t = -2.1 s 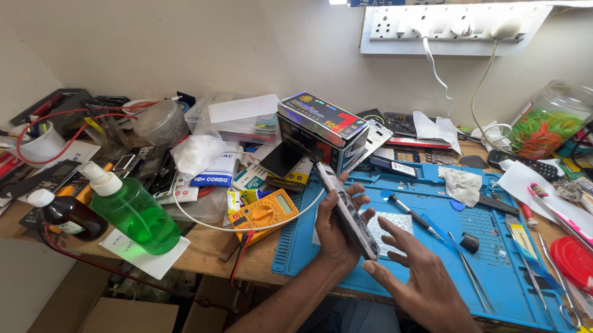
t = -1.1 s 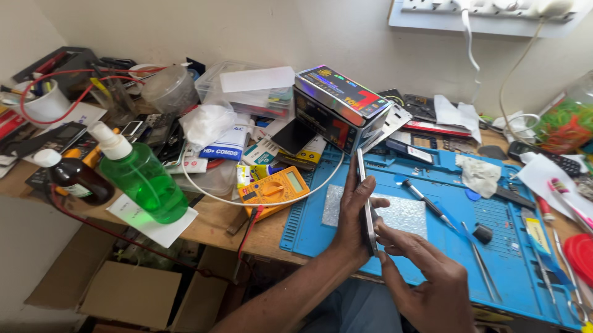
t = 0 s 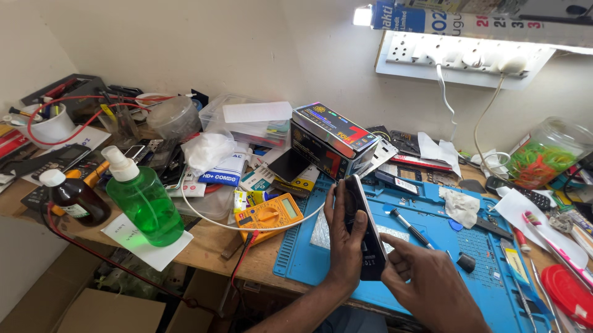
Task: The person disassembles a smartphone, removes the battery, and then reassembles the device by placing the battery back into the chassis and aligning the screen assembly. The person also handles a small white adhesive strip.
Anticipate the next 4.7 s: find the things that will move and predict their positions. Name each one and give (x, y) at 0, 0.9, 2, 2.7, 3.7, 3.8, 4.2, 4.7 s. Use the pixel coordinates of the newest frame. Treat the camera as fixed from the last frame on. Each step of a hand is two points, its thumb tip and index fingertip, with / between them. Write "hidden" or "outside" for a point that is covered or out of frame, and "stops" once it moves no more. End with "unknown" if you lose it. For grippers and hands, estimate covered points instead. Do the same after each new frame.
smartphone body: (364, 227) (366, 232) (371, 244) (367, 244) (359, 242) (358, 243) (360, 241) (341, 236)
phone midframe with black cover plate: hidden hidden (364, 237) (364, 218) (344, 229) (345, 229) (346, 226) (327, 226)
flat silver phone battery: hidden hidden (384, 248) (377, 247) (370, 245) (370, 245) (367, 244) hidden
left hand: (358, 210)/(341, 182) (353, 215)/(342, 191) (334, 256)/(338, 204) (339, 241)/(332, 202) (331, 259)/(339, 211) (332, 262)/(341, 208) (338, 251)/(346, 201) (321, 253)/(335, 205)
right hand: (382, 267)/(383, 233) (372, 230)/(375, 211) (398, 277)/(391, 227) (389, 260)/(387, 242) (353, 230)/(352, 208) (355, 228)/(353, 207) (364, 222)/(361, 201) (345, 246)/(334, 223)

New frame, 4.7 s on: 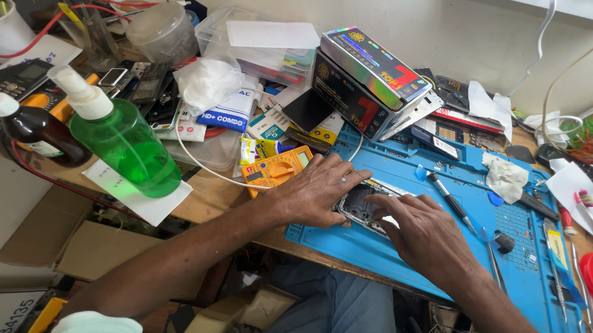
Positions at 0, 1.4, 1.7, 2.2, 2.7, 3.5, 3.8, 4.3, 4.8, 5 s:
smartphone body: (369, 207) (401, 219) (401, 219) (390, 229) (388, 227) (389, 224) (390, 226) (389, 228) (413, 217) (424, 205)
phone midframe with black cover plate: (363, 203) (435, 184) (477, 198) (484, 206) stops
flat silver phone battery: hidden (413, 223) (413, 223) (393, 236) (394, 235) (394, 231) (393, 234) (396, 232) (557, 257) (516, 278)
left hand: (346, 227)/(370, 172) (401, 203)/(422, 147) (392, 196)/(409, 173) (354, 231)/(364, 201) (355, 232)/(367, 201) (356, 226)/(365, 199) (359, 226)/(373, 199) (358, 227)/(373, 201) (374, 219)/(383, 189) (382, 215)/(379, 182)
right hand: (381, 226)/(370, 198) (448, 235)/(463, 162) (492, 230)/(531, 173) (418, 234)/(412, 208) (396, 207)/(367, 180) (399, 220)/(400, 196) (409, 224)/(416, 220) (420, 218)/(426, 213) outside/(574, 251) (536, 298)/(540, 269)

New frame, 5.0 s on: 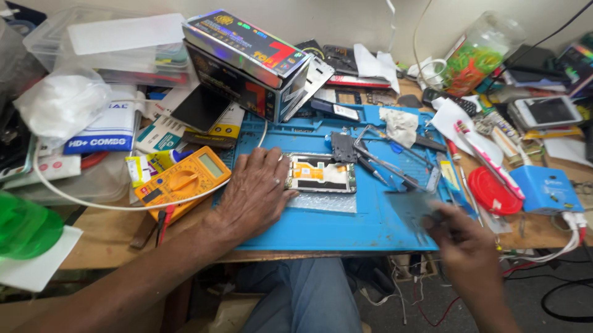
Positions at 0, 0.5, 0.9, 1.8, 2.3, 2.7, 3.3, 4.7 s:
phone midframe with black cover plate: (382, 159) (382, 159) (382, 159) (382, 159) (382, 159) (382, 159) (409, 141) (408, 148)
flat silver phone battery: (412, 213) (384, 228) (387, 232) (402, 224) (417, 212) (417, 212) (412, 216) (412, 220)
left hand: (292, 195)/(282, 164) (341, 257)/(346, 215) (369, 258)/(374, 216) (346, 257)/(360, 247) (357, 250)/(363, 244) (366, 199)/(376, 195) (402, 166)/(399, 161) (385, 243)/(384, 203)
right hand: (430, 224)/(427, 199) (394, 251)/(381, 231) (423, 235)/(416, 216) (408, 239)/(405, 207) outside/(545, 83) (414, 227)/(407, 198) (409, 242)/(403, 205) (417, 240)/(405, 195)

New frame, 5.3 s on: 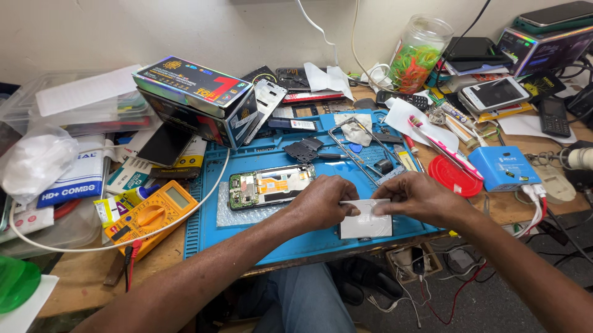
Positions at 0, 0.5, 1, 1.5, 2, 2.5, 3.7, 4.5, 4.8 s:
smartphone body: (271, 186) (271, 186) (279, 190) (287, 158) (271, 147) (271, 147) (285, 155) (415, 104) (400, 114)
flat silver phone battery: (366, 220) (368, 214) (380, 192) (360, 205) (284, 205) (291, 195) (291, 195) (299, 190) (293, 193)
bubble wrap sheet: (258, 211) (258, 211) (293, 214) (296, 178) (273, 169) (273, 169) (289, 176) (413, 121) (400, 131)
clear plastic film strip: (366, 204) (366, 198) (360, 222) (354, 245) (348, 239) stops
left hand: (357, 213)/(354, 203) (361, 203)/(361, 194) (270, 228)/(280, 211) (275, 173)/(281, 172) (257, 218)/(265, 199) (233, 198)/(238, 169) (247, 187)/(254, 144) (285, 218)/(283, 179) (279, 215)/(278, 186)
right hand: (377, 218)/(370, 204) (386, 204)/(377, 190) (404, 185)/(395, 181) (378, 193)/(372, 191) (316, 192)/(312, 171) (302, 168)/(282, 104) (309, 142)/(310, 143) (440, 104)/(443, 107) (419, 113)/(428, 105)

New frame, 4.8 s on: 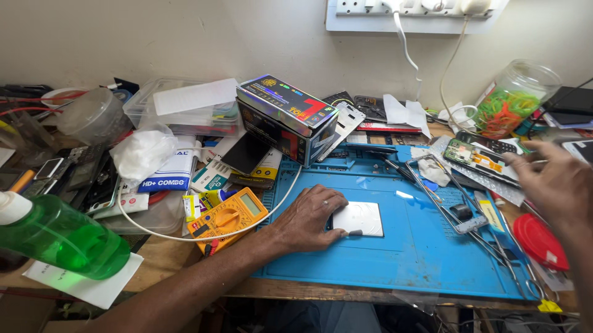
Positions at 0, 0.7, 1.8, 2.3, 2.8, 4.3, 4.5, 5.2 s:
flat silver phone battery: (357, 219) (285, 181) (356, 212) (356, 212) (356, 212) (356, 212) (356, 213) (350, 213)
left hand: (342, 239)/(344, 210) (265, 209)/(257, 170) (241, 252)/(216, 185) (283, 256)/(266, 196) (292, 250)/(282, 193) (288, 259)/(290, 202) stops
right hand: (511, 160)/(523, 153) (318, 253)/(321, 207) (342, 170)/(342, 124) (410, 132)/(362, 102) (384, 139)/(351, 117) (354, 193)/(342, 166) (362, 231)/(341, 192) (402, 149)/(372, 101)

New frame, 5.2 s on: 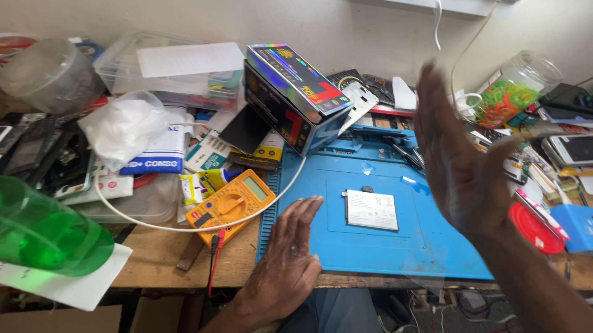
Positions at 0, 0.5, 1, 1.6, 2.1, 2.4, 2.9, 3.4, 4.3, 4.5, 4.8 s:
smartphone body: (508, 165) (508, 165) (508, 165) (508, 165) (508, 165) (508, 165) (508, 165) (508, 165) (486, 156) (483, 160) (496, 152)
flat silver phone battery: (372, 210) (372, 210) (388, 207) (390, 204) (384, 203) (383, 204) (385, 208) (380, 213) (392, 212) stops
bubble wrap sheet: (481, 170) (481, 170) (481, 170) (481, 170) (481, 170) (481, 170) (481, 170) (481, 170) (459, 163) (457, 167) (464, 161)
left hand: (311, 258)/(314, 198) (359, 234)/(358, 189) (374, 227)/(376, 188) (370, 212)/(384, 201) (370, 217)/(372, 185) (366, 215)/(368, 182) (370, 216)/(378, 189) (370, 213)/(364, 186) (482, 274)/(471, 232) (489, 237)/(470, 205) (459, 166)/(437, 157)
right hand: (489, 155)/(429, 93) (460, 144)/(400, 123) (437, 150)/(394, 132) (404, 224)/(396, 208) (394, 218)/(395, 192) (396, 222)/(390, 187) (393, 219)/(388, 190) (392, 213)/(388, 190) (498, 189)/(505, 143) (502, 192)/(510, 143) (502, 186)/(528, 136)

